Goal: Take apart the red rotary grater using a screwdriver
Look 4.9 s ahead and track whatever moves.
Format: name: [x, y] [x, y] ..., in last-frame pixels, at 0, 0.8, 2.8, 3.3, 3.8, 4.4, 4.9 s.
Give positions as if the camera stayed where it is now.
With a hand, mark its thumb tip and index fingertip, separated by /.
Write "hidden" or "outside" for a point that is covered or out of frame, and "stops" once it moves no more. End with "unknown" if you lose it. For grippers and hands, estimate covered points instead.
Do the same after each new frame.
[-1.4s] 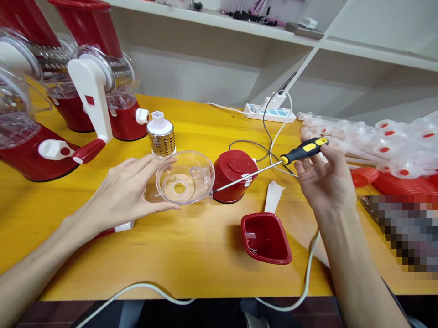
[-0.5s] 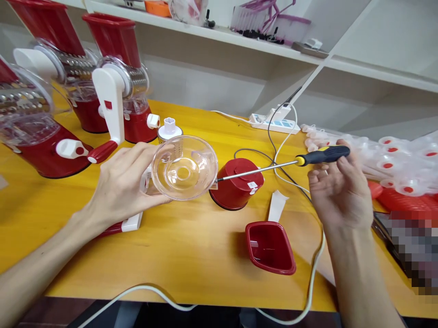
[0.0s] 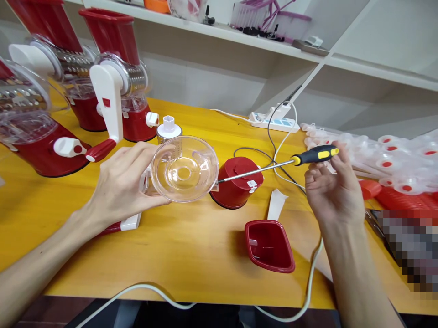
black and yellow screwdriver: [289, 162] [293, 173] hidden [326, 167] [382, 177] hidden hidden
clear plastic grater housing: [183, 170] [188, 175] hidden hidden [212, 265] [212, 247] [214, 274]
right hand: [332, 158]/[335, 147] [333, 156]/[324, 155] unknown

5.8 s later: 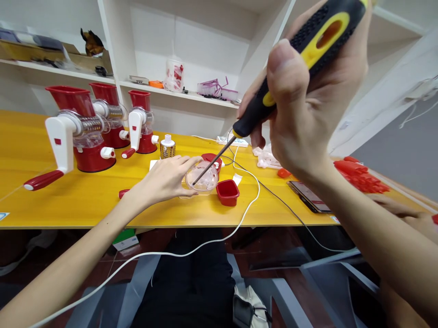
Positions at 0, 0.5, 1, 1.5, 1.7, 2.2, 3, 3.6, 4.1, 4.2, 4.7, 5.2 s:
black and yellow screwdriver: [237, 133] [234, 117] [225, 107] [217, 106] [218, 106] [222, 105] [217, 102] [216, 101] [216, 100] [216, 101] [219, 103] [220, 104]
left hand: [195, 190]/[198, 161] [199, 184]/[197, 158] stops
right hand: [278, 53]/outside [264, 43]/[292, 13] [232, 41]/[252, 51] [218, 39]/[244, 49] [218, 41]/[243, 51] [222, 41]/[245, 51] [224, 27]/[225, 34] [226, 31]/[231, 21] [232, 37]/[236, 22] [225, 37]/[234, 22] [230, 41]/[240, 38] [232, 43]/[241, 36]

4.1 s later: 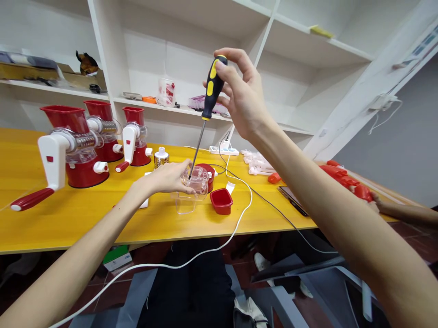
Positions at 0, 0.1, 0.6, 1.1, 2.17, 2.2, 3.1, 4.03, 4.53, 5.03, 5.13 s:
black and yellow screwdriver: [205, 119] [205, 120] [208, 121] [209, 121] [214, 120] [213, 120] [204, 120] [230, 116] [215, 120] [210, 121] [206, 120]
right hand: [215, 71]/[218, 59] [210, 72]/[216, 59] [214, 72]/[222, 69] [216, 74]/[224, 68] [227, 77]/[234, 70] [227, 77]/[233, 70] [214, 71]/[216, 54] [252, 68]/[258, 61] [232, 73]/[237, 65] [224, 73]/[229, 63] [218, 70]/[226, 64]

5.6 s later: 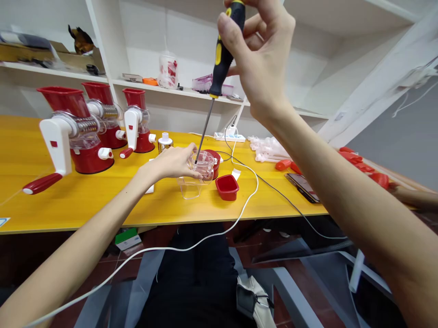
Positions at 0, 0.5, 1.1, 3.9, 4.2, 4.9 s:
black and yellow screwdriver: [214, 97] [217, 98] [216, 96] hidden [222, 97] [213, 112]
clear plastic grater housing: [195, 171] [195, 171] [194, 172] [197, 170] [185, 171] [187, 170]
left hand: [204, 177]/[194, 157] [203, 178]/[194, 157] [204, 178]/[194, 158] [198, 186]/[179, 155] [194, 174]/[173, 149] [193, 170]/[172, 152]
right hand: [219, 23]/[225, 12] [234, 35]/[238, 21] [223, 36]/[235, 19] unknown

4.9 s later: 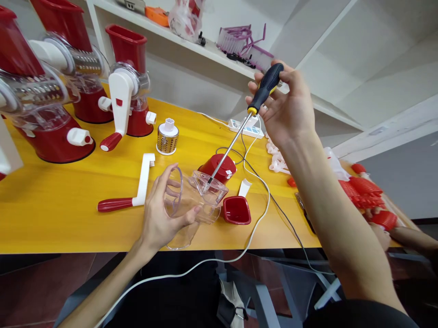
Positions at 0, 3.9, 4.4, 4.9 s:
black and yellow screwdriver: [251, 113] hidden [282, 122] [276, 123]
clear plastic grater housing: [194, 202] [210, 190] [208, 189] [213, 195]
left hand: [202, 205]/[176, 165] [212, 209]/[208, 169] [208, 205]/[205, 168] [205, 197]/[210, 166]

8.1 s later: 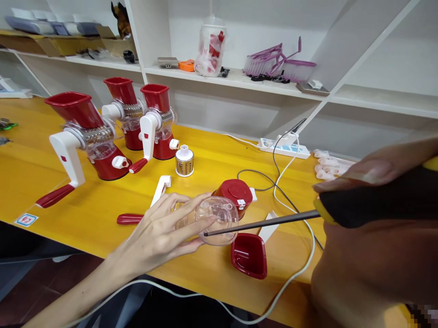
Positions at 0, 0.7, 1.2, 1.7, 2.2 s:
black and yellow screwdriver: hidden hidden hidden [255, 150] [276, 167]
clear plastic grater housing: [209, 220] [210, 219] [211, 218] [211, 213] [182, 227]
left hand: [198, 232]/[211, 221] [201, 231]/[214, 213] [203, 231]/[215, 211] [205, 231]/[209, 187] [186, 240]/[177, 189]

